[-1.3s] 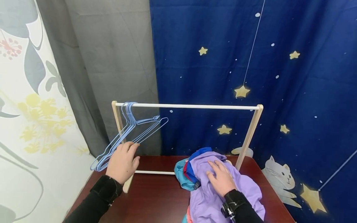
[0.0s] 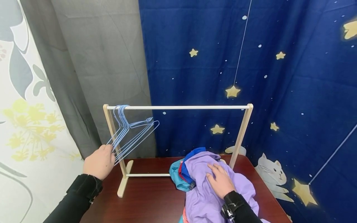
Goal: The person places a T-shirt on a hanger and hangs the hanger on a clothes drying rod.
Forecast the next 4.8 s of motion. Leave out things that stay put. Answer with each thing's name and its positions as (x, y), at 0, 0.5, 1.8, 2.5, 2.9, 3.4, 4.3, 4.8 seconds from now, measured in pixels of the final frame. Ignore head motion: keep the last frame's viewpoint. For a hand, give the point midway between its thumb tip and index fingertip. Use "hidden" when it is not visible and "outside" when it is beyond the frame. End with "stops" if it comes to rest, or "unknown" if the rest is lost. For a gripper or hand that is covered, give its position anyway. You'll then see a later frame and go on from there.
light blue wire hanger: hidden hidden (143, 138) (160, 153) (166, 160) (166, 167) stops
left hand: (114, 154) (117, 157) (132, 162) (148, 179) (154, 188) (154, 194) stops
right hand: (211, 170) (211, 169) (202, 170) (201, 172) (202, 175) (201, 178) (197, 169) (202, 165)

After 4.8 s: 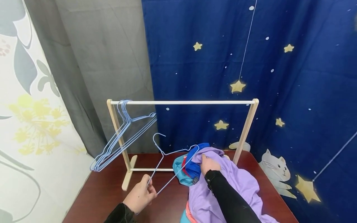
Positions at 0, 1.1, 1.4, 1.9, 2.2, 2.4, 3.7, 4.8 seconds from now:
light blue wire hanger: (169, 164) (173, 167) (174, 168) (177, 169) (177, 168) (179, 167) (187, 166) (195, 163)
left hand: (157, 190) (156, 193) (155, 194) (157, 196) (159, 193) (161, 192) (168, 188) (177, 183)
right hand: (205, 161) (210, 153) (215, 154) (215, 145) (213, 145) (212, 146) (209, 149) (204, 149)

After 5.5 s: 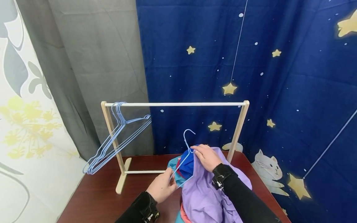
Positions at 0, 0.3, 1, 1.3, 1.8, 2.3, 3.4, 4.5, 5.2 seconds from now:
light blue wire hanger: (195, 163) (196, 163) (199, 164) (200, 164) (202, 165) (204, 164) (209, 163) (209, 167) (206, 170)
left hand: (177, 183) (179, 182) (183, 182) (187, 182) (181, 176) (188, 193) (174, 195) (175, 179) (187, 173)
right hand: (196, 149) (195, 149) (195, 152) (197, 153) (200, 152) (202, 152) (208, 150) (207, 155) (204, 158)

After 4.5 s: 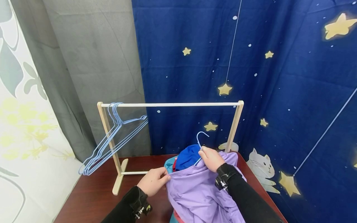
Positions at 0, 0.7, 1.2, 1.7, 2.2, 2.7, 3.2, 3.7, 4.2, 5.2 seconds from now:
lavender T-shirt: (204, 193) (203, 195) (204, 195) (204, 196) (204, 195) (205, 193) (208, 191) (209, 190) (210, 187) (207, 187)
light blue wire hanger: (205, 166) (202, 169) (201, 169) (200, 169) (201, 169) (200, 168) (201, 168) (200, 168) (196, 166) (193, 161)
left hand: (172, 179) (183, 172) (188, 171) (189, 170) (188, 176) (185, 178) (185, 179) (184, 180) (181, 179) (179, 176)
right hand: (204, 154) (201, 157) (199, 157) (198, 156) (200, 156) (206, 146) (221, 154) (228, 150) (237, 145) (233, 157)

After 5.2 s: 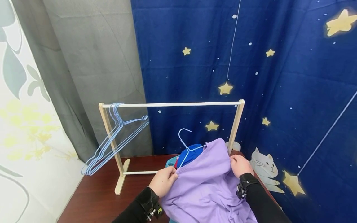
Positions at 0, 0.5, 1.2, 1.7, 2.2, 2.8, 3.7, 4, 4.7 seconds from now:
lavender T-shirt: (209, 187) (208, 190) (207, 190) (211, 189) (219, 189) (230, 185) (232, 182) (233, 182) (228, 174)
light blue wire hanger: (194, 161) (198, 163) (203, 160) (208, 158) (213, 152) (221, 137) (230, 132) stops
left hand: (180, 175) (184, 178) (183, 184) (186, 191) (198, 189) (217, 175) (232, 160) (234, 162) (225, 168)
right hand: (235, 157) (213, 143) (214, 145) (217, 142) (217, 134) (224, 121) (232, 122) (234, 125) (241, 129)

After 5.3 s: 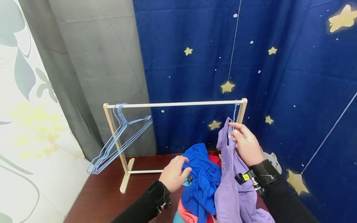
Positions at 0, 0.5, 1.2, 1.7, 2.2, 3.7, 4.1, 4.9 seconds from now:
light blue wire hanger: hidden hidden hidden hidden hidden (129, 131) (129, 133) (150, 144)
left hand: (193, 165) (168, 163) (134, 154) (116, 143) (117, 147) (125, 152) (126, 156) (143, 166)
right hand: (235, 127) (207, 140) (201, 157) (204, 161) (206, 162) (204, 166) (204, 167) (194, 168)

